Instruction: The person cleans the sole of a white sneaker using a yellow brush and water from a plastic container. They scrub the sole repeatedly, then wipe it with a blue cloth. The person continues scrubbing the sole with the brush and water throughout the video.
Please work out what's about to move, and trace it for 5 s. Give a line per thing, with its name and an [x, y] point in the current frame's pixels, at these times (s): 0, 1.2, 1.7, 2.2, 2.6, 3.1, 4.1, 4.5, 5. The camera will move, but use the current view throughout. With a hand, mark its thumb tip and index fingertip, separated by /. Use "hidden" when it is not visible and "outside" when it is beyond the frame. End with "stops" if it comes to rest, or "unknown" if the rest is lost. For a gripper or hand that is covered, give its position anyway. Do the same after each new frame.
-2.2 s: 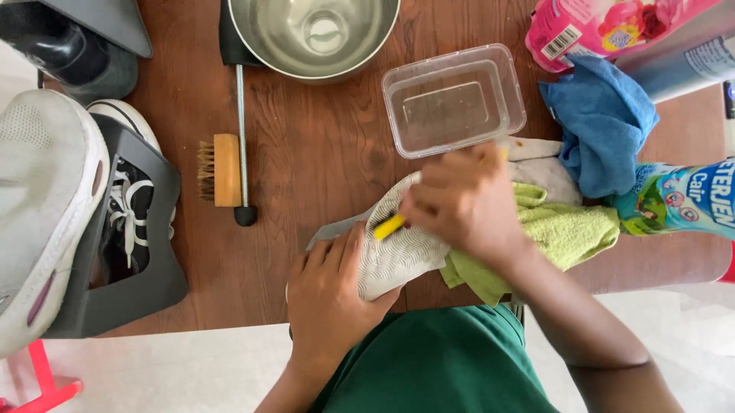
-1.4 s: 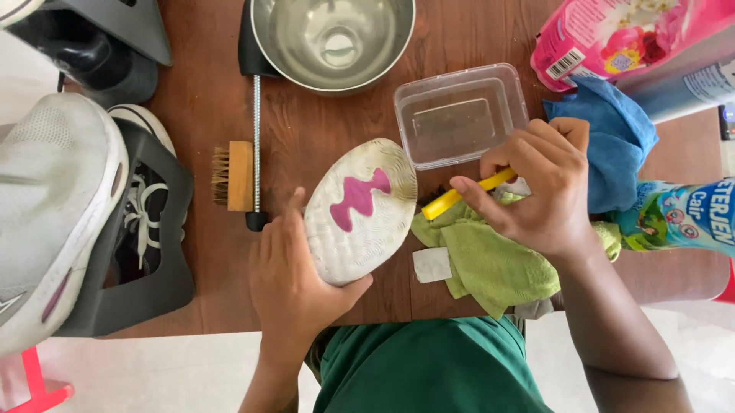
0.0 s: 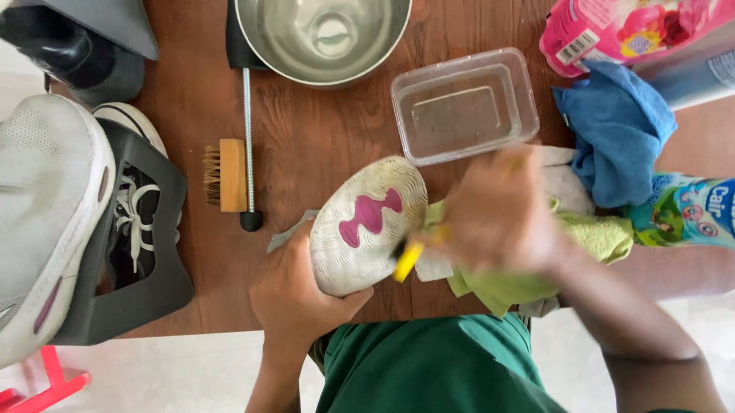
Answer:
white sneaker with purple sole patches: [362, 229] [368, 239] [371, 238] [380, 243] [374, 238] [374, 236] [298, 214] [301, 211] [339, 234]
yellow brush: [423, 243] [430, 217] [409, 235] [474, 185] [439, 241] [439, 244] [488, 196] [404, 212] [432, 185]
left hand: [376, 282]/[314, 219] [392, 272]/[331, 236] [396, 270]/[340, 235] [396, 276]/[336, 236] [378, 279]/[332, 227] [378, 279]/[333, 223] [365, 293]/[271, 236] [261, 225]/[226, 193] [324, 298]/[249, 308]
right hand: [422, 217]/[469, 227] [417, 197]/[457, 208] [395, 219]/[436, 236] [475, 155]/[495, 191] [464, 219]/[488, 235] [461, 222]/[488, 239] [482, 234]/[455, 206] [376, 313]/[402, 225] [411, 260]/[428, 202]

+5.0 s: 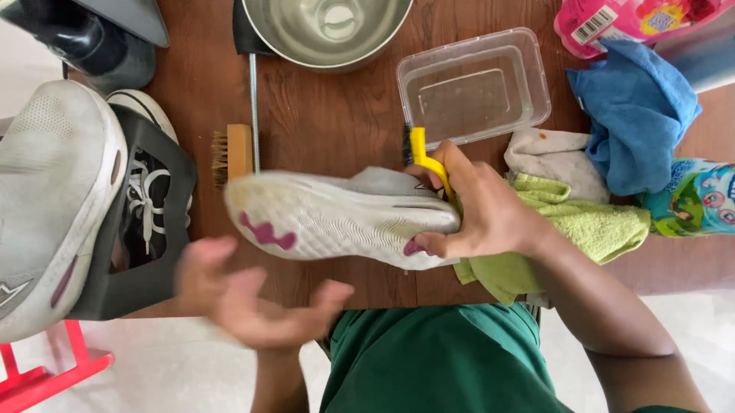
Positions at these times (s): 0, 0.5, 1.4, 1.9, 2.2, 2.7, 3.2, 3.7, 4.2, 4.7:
white sneaker with purple sole patches: [342, 218] [391, 240] [433, 207] [432, 207] [431, 213] [432, 220] [380, 205] [333, 230] [324, 219] [319, 209]
yellow brush: [436, 169] [472, 146] [514, 95] [516, 89] [516, 92] [525, 92] [526, 95] [467, 152] [384, 171] [359, 216]
left hand: [325, 278]/[249, 284] [398, 260]/[391, 209] [440, 247]/[444, 174] [441, 245]/[444, 173] [432, 249]/[449, 176] [427, 258]/[450, 185] [407, 234]/[353, 188] [340, 264]/[300, 212] [341, 266]/[306, 200] [346, 327]/[310, 195]
right hand: [414, 244]/[432, 187] [463, 182]/[466, 167] [499, 92]/[510, 96] [527, 79]/[532, 93] [524, 79]/[533, 93] [529, 78]/[536, 92] [524, 85]/[541, 94] [454, 146]/[488, 140] [362, 183]/[397, 161] [344, 214]/[377, 211]

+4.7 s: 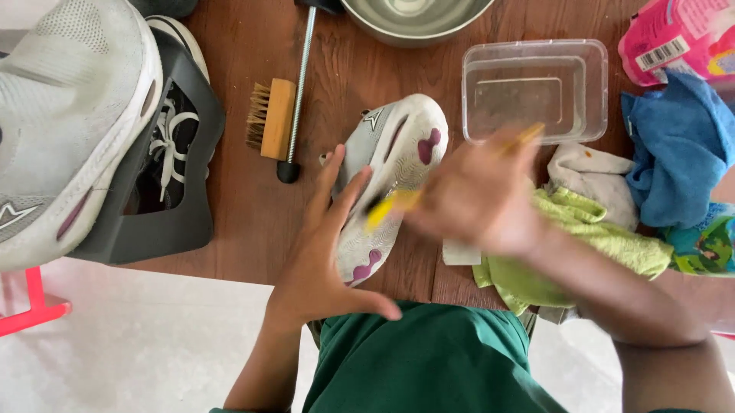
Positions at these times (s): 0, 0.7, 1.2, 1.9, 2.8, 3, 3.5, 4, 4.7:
white sneaker with purple sole patches: [381, 184] [397, 165] [393, 179] [385, 180] [376, 178] [378, 177] [376, 184] [373, 178] [368, 178]
yellow brush: [411, 198] [386, 252] [442, 161] [423, 177] [405, 211] [395, 257] [427, 142] [414, 175] [433, 144]
left hand: [393, 311]/[370, 167] [320, 303]/[376, 166] [369, 222]/[370, 166] [368, 219]/[354, 170] [348, 207]/[340, 164] [341, 203]/[346, 157] [345, 213]/[345, 165] [386, 240]/[352, 166] [380, 236]/[334, 166]
right hand: [397, 194]/[430, 197] [395, 236]/[402, 247] [429, 184]/[448, 173] [411, 179]/[444, 192] [409, 194]/[419, 223] [397, 261]/[397, 272] [444, 130]/[459, 166] [432, 146]/[401, 179] [449, 116]/[458, 142]

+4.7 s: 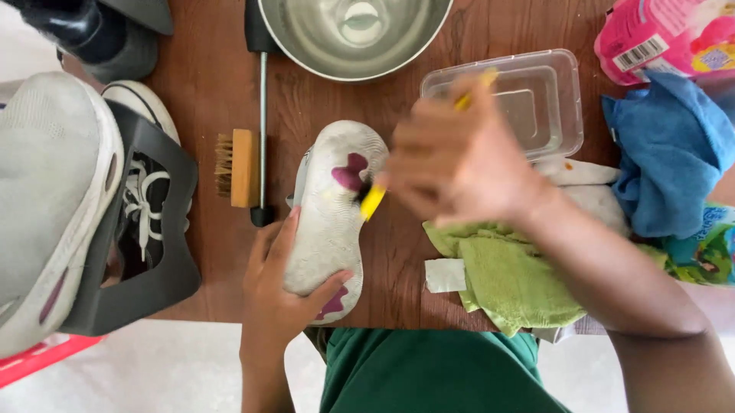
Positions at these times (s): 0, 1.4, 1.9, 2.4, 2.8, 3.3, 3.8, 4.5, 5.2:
white sneaker with purple sole patches: [330, 220] [316, 258] [394, 232] [391, 227] [390, 228] [400, 221] [413, 222] [385, 219] [385, 202]
yellow brush: [390, 181] [387, 155] [355, 126] stops
blue cloth: [668, 151] [668, 151] [668, 151] [668, 151] [668, 151] [657, 147] [556, 262] [552, 275] [414, 257]
green towel: [523, 273] [523, 273] [523, 273] [562, 284] [624, 313] stops
left hand: [349, 277]/[294, 214] [301, 315]/[266, 280] [363, 289]/[344, 251] [358, 277]/[347, 245] [369, 272]/[344, 236] [378, 272]/[387, 251] [424, 362]/[415, 286] [403, 309]/[378, 304] [289, 313]/[353, 204]
right hand: [392, 162]/[405, 186] [401, 191]/[375, 148] [526, 263]/[539, 226] [584, 283]/[619, 314] [654, 196]/[702, 182] [636, 184]/[652, 172] [411, 366]/[407, 336] [624, 239]/[593, 263] [404, 288]/[414, 288]

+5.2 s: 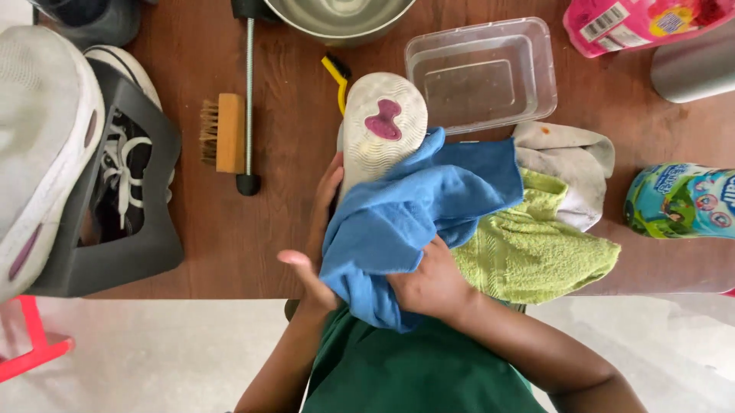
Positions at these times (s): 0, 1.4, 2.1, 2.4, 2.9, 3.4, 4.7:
white sneaker with purple sole patches: [373, 155] [374, 173] [390, 201] [414, 223] [405, 241] [414, 236] [335, 205]
blue cloth: [402, 220] [413, 234] [483, 241] [512, 236] [518, 247] [523, 226] [405, 239]
left hand: [281, 261]/[342, 164] [302, 251]/[350, 176] [392, 205]/[357, 146] [414, 278]/[383, 209] [398, 316]/[380, 257] [402, 306]/[383, 249] [302, 180]/[292, 177]
right hand: [394, 242]/[403, 248] [372, 295]/[381, 283] [437, 200]/[482, 179] [450, 230]/[519, 179] [452, 268]/[492, 190] [507, 144]/[516, 163] [386, 327]/[365, 319]

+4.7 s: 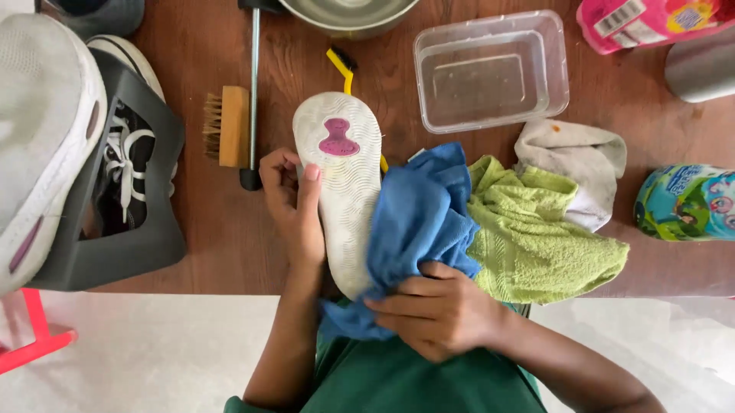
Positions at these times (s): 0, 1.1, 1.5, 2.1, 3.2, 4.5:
white sneaker with purple sole patches: [345, 193] [331, 192] [339, 199] [330, 184] [337, 215] [351, 214]
blue cloth: [416, 229] [403, 235] [410, 270] [411, 230] [405, 220] [389, 231]
left hand: [312, 166]/[301, 163] [320, 189]/[287, 149] [317, 195]/[283, 147] [312, 212]/[313, 152] [312, 192]/[288, 139] [309, 190]/[299, 135]
right hand: [394, 318]/[373, 310] [366, 315]/[358, 290] [404, 373]/[383, 305] [426, 290]/[398, 291] [346, 321]/[389, 316] [391, 259]/[390, 239]

